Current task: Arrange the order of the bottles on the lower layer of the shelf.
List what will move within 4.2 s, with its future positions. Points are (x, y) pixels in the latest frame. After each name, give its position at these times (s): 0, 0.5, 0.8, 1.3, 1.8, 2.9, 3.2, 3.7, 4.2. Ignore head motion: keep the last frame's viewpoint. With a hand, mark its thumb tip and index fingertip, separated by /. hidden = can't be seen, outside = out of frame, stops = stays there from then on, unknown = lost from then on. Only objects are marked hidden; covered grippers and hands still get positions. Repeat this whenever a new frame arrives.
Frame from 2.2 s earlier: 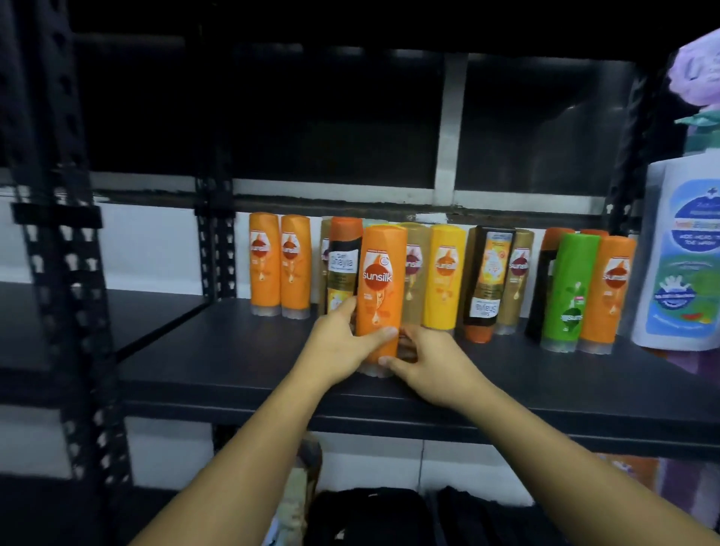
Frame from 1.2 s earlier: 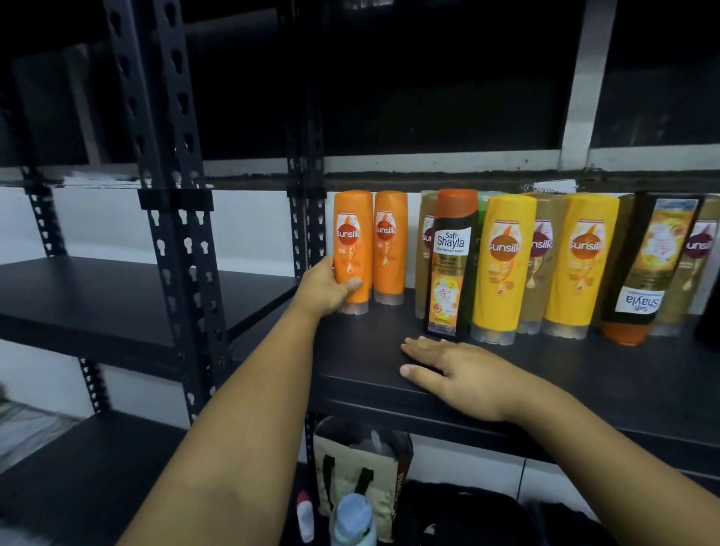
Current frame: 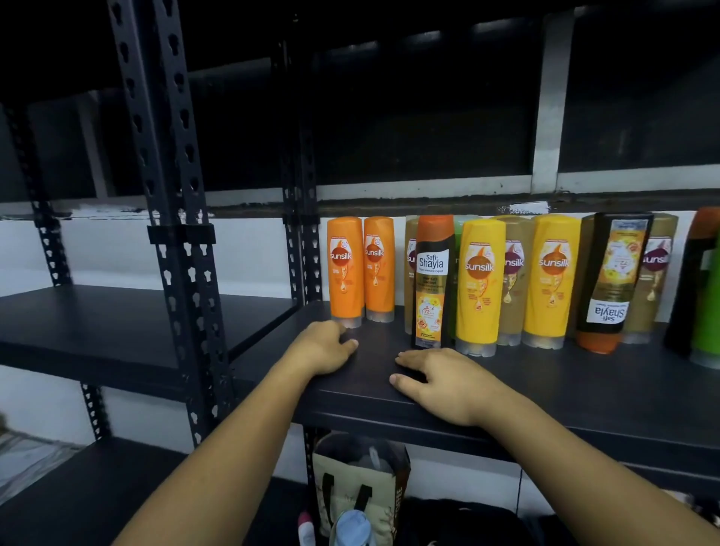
orange Sunsilk bottle: outside outside outside outside outside (689, 325) (494, 308) (379, 284) (376, 274)
left hand: (354, 340)/(347, 340) (470, 390)/(470, 381) (643, 409)/(630, 389) outside/(705, 380) outside/(703, 379) (626, 408)/(613, 384) (457, 393)/(464, 372) (363, 355)/(360, 340) (355, 352)/(352, 339)
right hand: (391, 375)/(393, 353) (484, 380)/(479, 376) (655, 389)/(648, 376) outside outside (656, 395)/(676, 351) (478, 374)/(496, 333) (367, 331)/(393, 305) (363, 316)/(388, 292)

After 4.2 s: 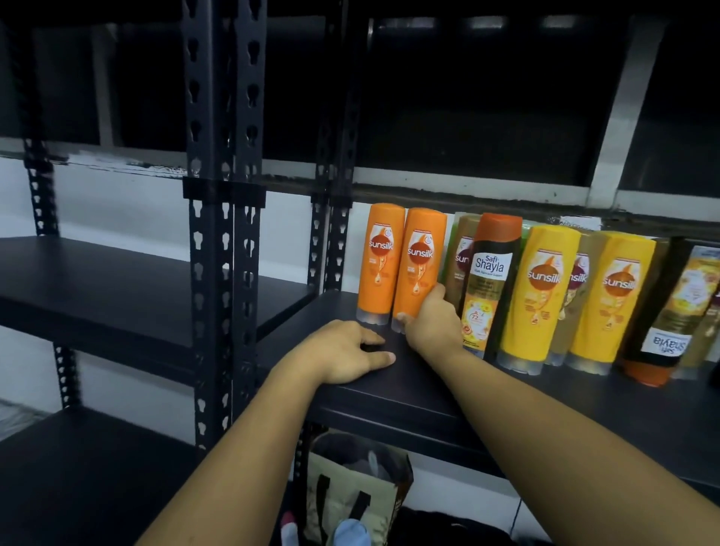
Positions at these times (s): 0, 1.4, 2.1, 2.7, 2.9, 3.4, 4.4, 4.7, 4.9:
black Safi Shayla bottle with orange cap: (487, 287) (487, 287) (493, 288) (487, 292) (490, 293) (511, 305) (628, 318) stops
yellow Sunsilk bottle: (538, 299) (538, 299) (541, 299) (543, 300) (543, 300) (550, 303) (682, 327) stops
gold Sunsilk bottle: (459, 265) (459, 265) (468, 261) hidden hidden hidden (569, 282) (566, 294) (566, 294)
left hand: (396, 353)/(386, 338) (405, 344)/(406, 332) (532, 302)/(471, 247) (520, 320)/(472, 269) (524, 323)/(474, 274) (555, 345)/(493, 289) (643, 373)/(596, 319) (635, 403)/(583, 367) (630, 403)/(570, 377)
right hand: (400, 314)/(428, 292) (524, 345)/(525, 318) (520, 322)/(554, 289) (520, 322)/(546, 296) (521, 327)/(544, 296) (532, 335)/(555, 296) (666, 381)/(682, 336) (704, 375)/(719, 340) outside

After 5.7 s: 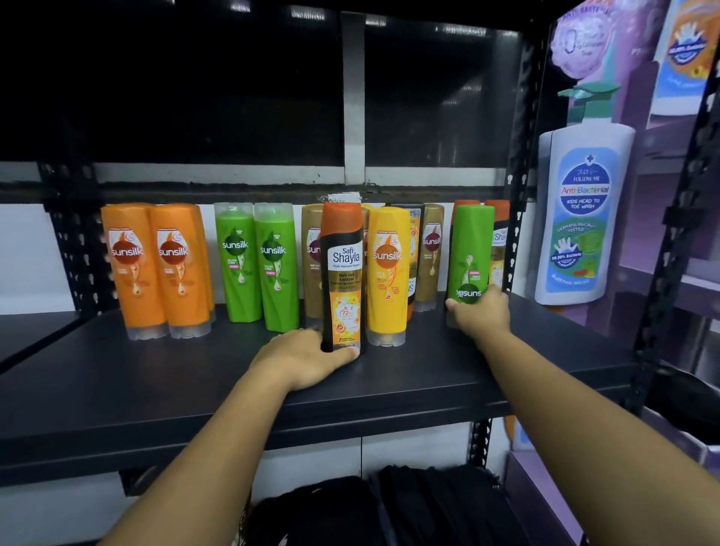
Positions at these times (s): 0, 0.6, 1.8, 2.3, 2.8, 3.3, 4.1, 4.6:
green Sunsilk bottle: (470, 265) (390, 295) (213, 297) (184, 343) (189, 297) (207, 288) (236, 269) (233, 272)
left hand: (363, 347)/(337, 341) (338, 336)/(323, 322) (187, 327)/(177, 299) (158, 372)/(139, 323) (196, 244)/(178, 215) (215, 312)/(201, 275) (241, 289)/(224, 272) (263, 210)/(253, 169)
right hand: (448, 301)/(480, 295) (371, 355)/(391, 332) (213, 368)/(266, 348) (214, 370)/(272, 375) (208, 373)/(264, 367) (217, 370)/(263, 351) (218, 371)/(261, 353) (218, 372)/(261, 347)

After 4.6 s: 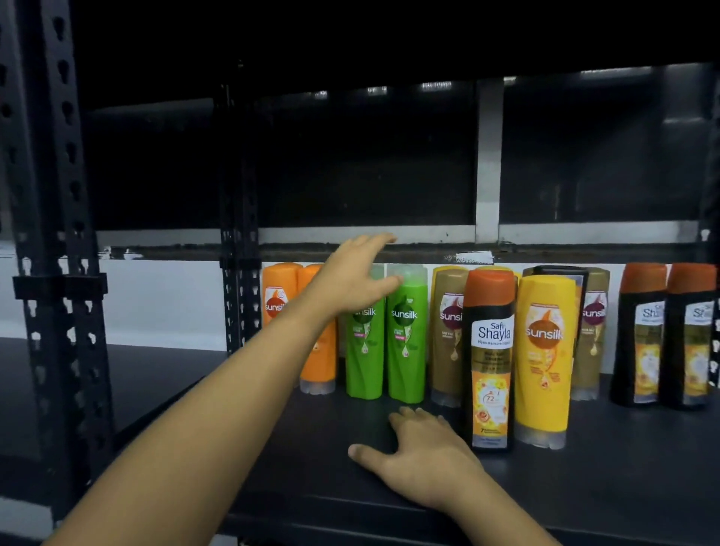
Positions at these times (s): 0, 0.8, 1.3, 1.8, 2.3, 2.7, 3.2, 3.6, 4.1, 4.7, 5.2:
left hand: (402, 275)/(393, 235) (418, 243)/(414, 255) (374, 262)/(383, 266) (381, 267)/(380, 271) (384, 262)/(382, 269) (358, 267)/(352, 245) (371, 361)/(339, 310) (370, 375)/(339, 316) (361, 356)/(341, 341) (441, 440)/(438, 402) (489, 369)/(453, 306)
right hand: (351, 447)/(387, 419) (350, 448)/(384, 413) (348, 445)/(384, 407) (347, 444)/(383, 407) (349, 442)/(385, 403) (350, 440)/(384, 415) (386, 402)/(415, 352) (406, 387)/(432, 330) (392, 388)/(422, 344) (484, 494)/(464, 454) (541, 373)/(577, 346)

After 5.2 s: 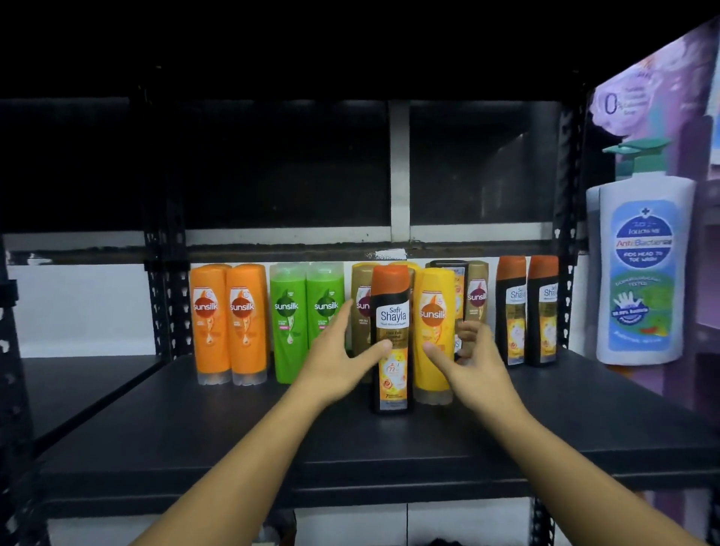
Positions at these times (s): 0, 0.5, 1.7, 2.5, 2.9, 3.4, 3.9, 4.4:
black Safi Shayla bottle with orange cap: (391, 339) (392, 338) (389, 349) (532, 349) stops
yellow Sunsilk bottle: (433, 335) (432, 336) (436, 350) (593, 357) (599, 359) (530, 369) (395, 343) (374, 329)
gold Sunsilk bottle: (361, 315) (363, 311) (364, 318) hidden hidden hidden (503, 337) (503, 337)
left hand: (388, 345)/(362, 296) (415, 340)/(366, 291) (417, 353)/(372, 295) (566, 360)/(514, 298) (579, 390)/(524, 316) (451, 422)/(446, 405) (390, 358)/(390, 351) (372, 349)/(367, 349)
right hand: (425, 344)/(454, 322) (424, 330)/(426, 313) (434, 338)/(424, 322) (594, 354)/(581, 338) (604, 363)/(596, 352) (526, 393)/(533, 357) (392, 387)/(397, 369) (403, 353)/(416, 334)

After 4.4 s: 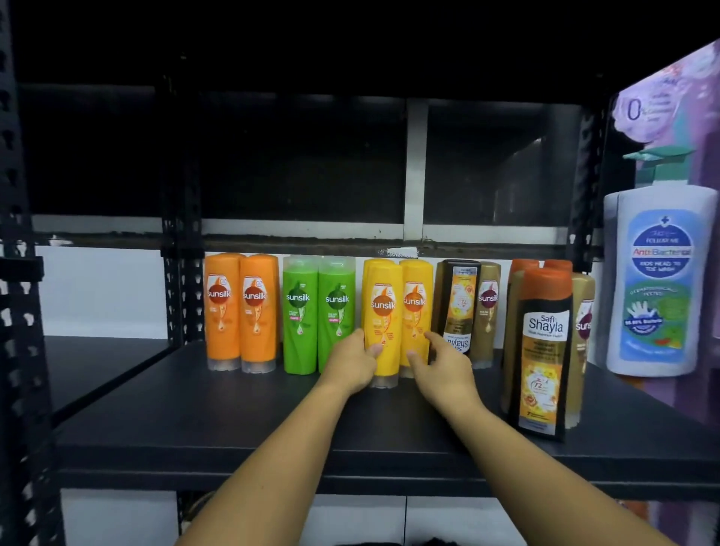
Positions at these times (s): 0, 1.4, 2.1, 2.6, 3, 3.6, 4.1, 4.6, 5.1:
black Safi Shayla bottle with orange cap: (458, 313) (458, 313) (458, 313) (458, 313) (458, 319) (456, 319) (408, 387) (426, 396) (558, 373)
left hand: (380, 344)/(374, 344) (379, 346)/(358, 332) (418, 394)/(417, 379) (428, 400)/(425, 390) (472, 279)/(466, 254) (480, 296)/(467, 258) (394, 401)/(380, 377) (406, 405)/(408, 419) (514, 427)/(502, 404)
right hand: (411, 349)/(425, 332) (410, 350)/(432, 318) (430, 405)/(437, 395) (434, 412)/(441, 401) (436, 411)/(443, 399) (445, 394)/(451, 372) (449, 402)/(452, 397) (462, 394)/(467, 413) (559, 386)/(609, 346)

